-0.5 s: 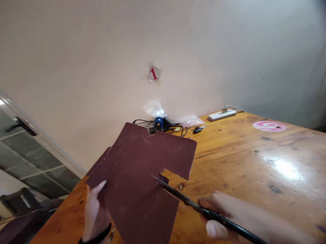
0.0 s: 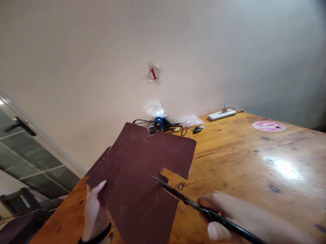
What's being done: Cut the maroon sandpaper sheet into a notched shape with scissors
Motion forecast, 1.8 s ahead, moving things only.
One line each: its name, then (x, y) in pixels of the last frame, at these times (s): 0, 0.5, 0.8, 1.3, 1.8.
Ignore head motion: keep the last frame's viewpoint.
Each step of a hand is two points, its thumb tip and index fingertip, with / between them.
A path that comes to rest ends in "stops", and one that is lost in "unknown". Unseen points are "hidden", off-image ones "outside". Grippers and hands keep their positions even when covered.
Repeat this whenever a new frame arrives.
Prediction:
left hand: (105, 180)/(104, 182) (105, 178)/(103, 178) (105, 178)/(102, 180) (106, 178)/(101, 175) (105, 178)/(104, 174)

